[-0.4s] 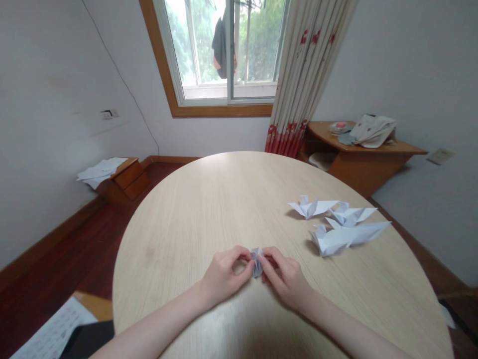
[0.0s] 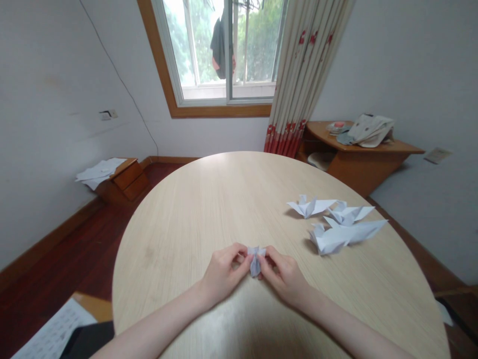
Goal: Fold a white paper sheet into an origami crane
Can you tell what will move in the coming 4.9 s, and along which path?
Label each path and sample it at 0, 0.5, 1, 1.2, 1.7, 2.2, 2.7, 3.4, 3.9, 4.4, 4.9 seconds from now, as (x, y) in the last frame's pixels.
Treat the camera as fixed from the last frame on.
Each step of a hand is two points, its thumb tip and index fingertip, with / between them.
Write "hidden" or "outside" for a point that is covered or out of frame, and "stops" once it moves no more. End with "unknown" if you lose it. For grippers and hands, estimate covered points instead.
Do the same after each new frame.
white paper origami crane: (255, 261) (255, 257) (252, 241) (252, 239) (250, 235) (248, 239) (249, 240) (245, 241) (243, 252) (248, 273) (252, 279)
left hand: (252, 256)/(250, 262) (245, 247)/(233, 251) (231, 232)/(232, 241) (228, 230)/(228, 242) (221, 229)/(223, 241) (219, 231)/(220, 236) (226, 243)/(241, 241) (234, 238)/(240, 242) (231, 237)/(233, 246) (243, 251)/(244, 259) (251, 263)/(252, 271)
right hand: (259, 258)/(263, 270) (265, 248)/(268, 259) (271, 235)/(273, 244) (272, 234)/(271, 240) (279, 230)/(280, 241) (274, 233)/(276, 245) (273, 235)/(274, 245) (277, 235)/(272, 252) (277, 237)/(273, 249) (282, 253)/(268, 251) (265, 269)/(260, 276)

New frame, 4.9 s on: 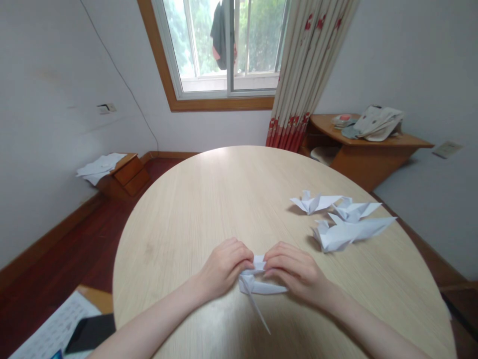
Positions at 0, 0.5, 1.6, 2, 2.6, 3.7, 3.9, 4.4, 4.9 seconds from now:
white paper origami crane: (253, 277) (255, 275) (261, 278) (260, 277) (259, 266) stops
left hand: (253, 261)/(253, 268) (265, 275)/(252, 271) (263, 271)/(262, 276) (260, 269)/(257, 276) (256, 259)/(252, 262) (240, 245)/(249, 260) (241, 246)/(251, 243) (241, 250)/(251, 244) (241, 254)/(251, 243)
right hand: (267, 267)/(262, 274) (271, 260)/(266, 269) (271, 260)/(271, 266) (279, 257)/(264, 251) (272, 266)/(267, 240) (253, 281)/(250, 235) (255, 280)/(248, 237) (257, 281)/(247, 239) (255, 280)/(248, 235)

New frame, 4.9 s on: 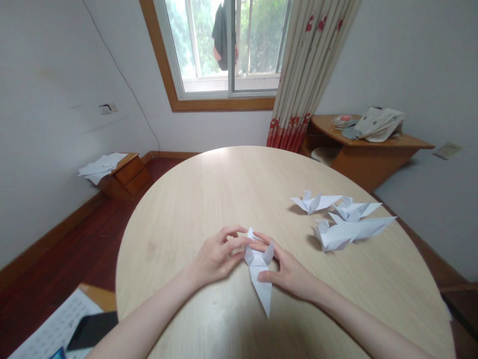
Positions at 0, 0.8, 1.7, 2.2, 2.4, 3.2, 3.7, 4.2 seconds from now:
left hand: (242, 252)/(252, 241) (243, 251)/(248, 255) (251, 249)/(250, 250) (247, 248)/(244, 254) (248, 249)/(239, 254) (245, 250)/(240, 252) (246, 252)/(245, 253) (240, 253)/(230, 264)
right hand: (257, 278)/(250, 234) (255, 278)/(249, 233) (254, 278)/(248, 237) (252, 277)/(248, 237) (254, 279)/(248, 237) (281, 245)/(263, 230) (272, 239)/(264, 236) (276, 245)/(268, 242)

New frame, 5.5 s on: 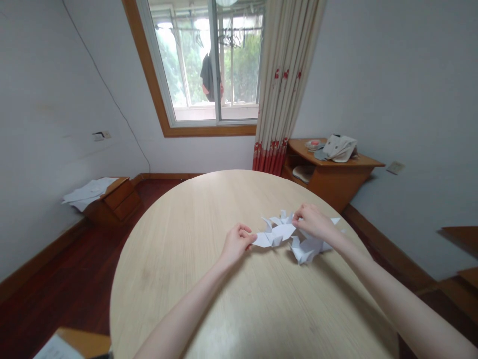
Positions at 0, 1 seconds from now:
left hand: (258, 236)/(251, 234) (249, 220)/(248, 225)

